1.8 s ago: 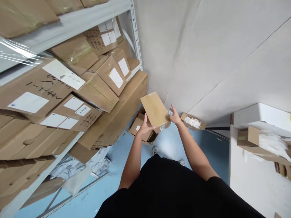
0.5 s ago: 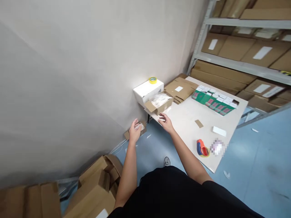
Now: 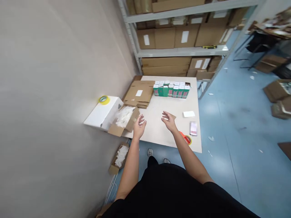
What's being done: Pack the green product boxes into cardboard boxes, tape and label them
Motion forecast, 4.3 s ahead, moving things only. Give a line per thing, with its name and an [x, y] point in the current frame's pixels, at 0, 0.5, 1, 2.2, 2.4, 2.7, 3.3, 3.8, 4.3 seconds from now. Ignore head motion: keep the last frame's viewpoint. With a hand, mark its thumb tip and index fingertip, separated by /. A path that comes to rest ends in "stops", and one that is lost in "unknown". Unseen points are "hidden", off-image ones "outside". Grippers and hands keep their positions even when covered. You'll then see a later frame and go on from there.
orange and blue tape dispenser: [186, 139] [186, 139] [184, 138] [186, 127] [183, 126] [177, 122] [135, 105] [101, 109] [95, 112]
left hand: [146, 121]/[143, 115] [163, 107]/[163, 102] [168, 120]/[170, 117] [188, 119]/[186, 120] [183, 110]/[182, 113] [174, 114]/[177, 109] [105, 104]/[101, 95] [74, 116]/[74, 111] [72, 119]/[73, 113]
right hand: [162, 118]/[163, 111] [179, 117]/[182, 113] [182, 138]/[182, 138] [186, 133]/[186, 128] [183, 132]/[183, 128] [177, 127]/[177, 123] [135, 110]/[137, 108] [104, 114]/[105, 112] [100, 116]/[99, 111]

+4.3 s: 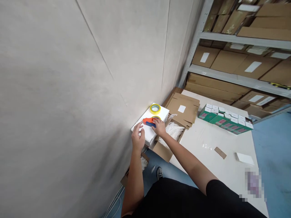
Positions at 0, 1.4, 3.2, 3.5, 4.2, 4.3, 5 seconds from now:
green product box with white top: [246, 128] [246, 128] [243, 124] [243, 125] [245, 125] [245, 126] [242, 134]
green product box with white top: [239, 126] [239, 126] [239, 126] [239, 126] [237, 122] [237, 122] [233, 130]
green product box with white top: [231, 124] [231, 124] [231, 124] [231, 124] [229, 119] [229, 119] [225, 127]
left hand: [142, 129]/[143, 122] [231, 119]/[228, 116] [204, 108]/[202, 108] unknown
right hand: [153, 127]/[152, 121] [251, 128]/[254, 125] [242, 124]/[243, 126] [243, 124]/[244, 126] [244, 124]/[244, 125] [245, 125]/[245, 126] [241, 134]/[241, 134]

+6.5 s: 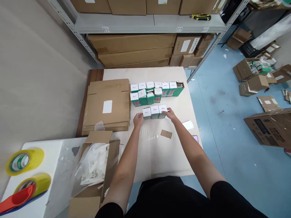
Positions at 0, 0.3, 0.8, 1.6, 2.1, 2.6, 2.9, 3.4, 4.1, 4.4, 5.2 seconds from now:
green product box with white top: [162, 111] [163, 112] [164, 112] [160, 136] [143, 157] [144, 159] [144, 159] [142, 160] [143, 160] [142, 162] [141, 156]
left hand: [142, 115]/[143, 114] [142, 115]/[142, 113] [165, 116]/[165, 111] [158, 140]/[160, 131] [142, 160]/[144, 151] [143, 163]/[144, 154] [141, 164]/[142, 157] [140, 162]/[143, 157] [140, 161]/[142, 154] unknown
right hand: [161, 112]/[165, 110] [162, 113]/[166, 109] [174, 125]/[176, 118] [162, 141]/[160, 132] [145, 158]/[145, 154] [145, 167]/[146, 156] [145, 170]/[144, 157] [144, 173]/[144, 159] [145, 174]/[144, 158] [145, 174]/[145, 158] [155, 163]/[157, 149]

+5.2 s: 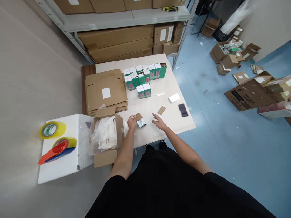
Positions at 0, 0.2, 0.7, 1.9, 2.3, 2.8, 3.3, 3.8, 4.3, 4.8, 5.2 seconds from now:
green product box with white top: [141, 122] [142, 121] [148, 117] [145, 121] [144, 122] [145, 124] [145, 124] [144, 125] [145, 127] stops
light blue bottle: hidden hidden hidden hidden [145, 123] [145, 123] [144, 123] [143, 125] [143, 112] [145, 105] [154, 109]
left hand: [135, 116]/[136, 117] [137, 115]/[132, 114] [145, 114]/[137, 112] [144, 120]/[142, 116] [142, 122]/[143, 117] [149, 128]/[144, 117] [147, 128]/[144, 118] [147, 129]/[145, 118] [147, 127]/[139, 115] [134, 114]/[131, 104] [142, 110]/[137, 95]
right hand: [152, 121]/[152, 113] [165, 112]/[167, 105] [185, 108]/[188, 105] [148, 123]/[147, 117] [147, 124]/[147, 118] [152, 121]/[151, 117] [149, 123]/[149, 120] [145, 126]/[147, 119] [145, 106]/[145, 98] [153, 89]/[156, 89] [165, 100]/[158, 103]

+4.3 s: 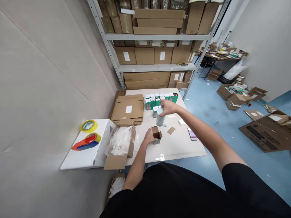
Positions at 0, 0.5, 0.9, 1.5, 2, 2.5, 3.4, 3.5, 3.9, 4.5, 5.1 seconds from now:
light blue bottle: [160, 117] [163, 111] [169, 113] [170, 108] [165, 110] [166, 110] [164, 109] [165, 111] [165, 112] stops
left hand: [158, 138]/[152, 127] [153, 118]/[152, 112] [161, 112]/[160, 103] [169, 105]/[160, 98] [166, 106]/[154, 95] [167, 107]/[151, 95] [167, 105]/[152, 94] [167, 105]/[152, 95] [166, 106]/[153, 95] [166, 108]/[152, 98] [164, 109]/[152, 98]
right hand: [161, 115]/[162, 110] [169, 103]/[170, 104] [177, 112]/[171, 115] [165, 122]/[173, 113] [164, 122]/[170, 107] [164, 122]/[171, 105] [163, 121]/[172, 105] [164, 121]/[171, 106] [163, 122]/[170, 107] [161, 124]/[171, 108] [161, 125]/[170, 110]

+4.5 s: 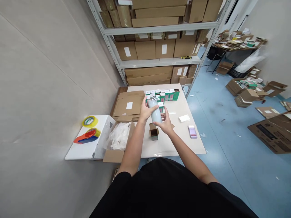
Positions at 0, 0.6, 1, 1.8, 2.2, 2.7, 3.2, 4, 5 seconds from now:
light blue bottle: [155, 111] [156, 111] [156, 116] [153, 123] [151, 126] [152, 128] [154, 134] [154, 134] hidden
left hand: [159, 106]/[146, 95] [156, 107]/[146, 96] [153, 106]/[147, 100] [153, 117]/[148, 115] [152, 122]/[148, 116] [153, 132]/[151, 123] [154, 138]/[155, 131] [153, 134]/[153, 130] [152, 139]/[154, 133]
right hand: [154, 122]/[165, 106] [154, 124]/[165, 108] [153, 126]/[163, 110] [152, 131]/[160, 120] [157, 131]/[162, 124] unknown

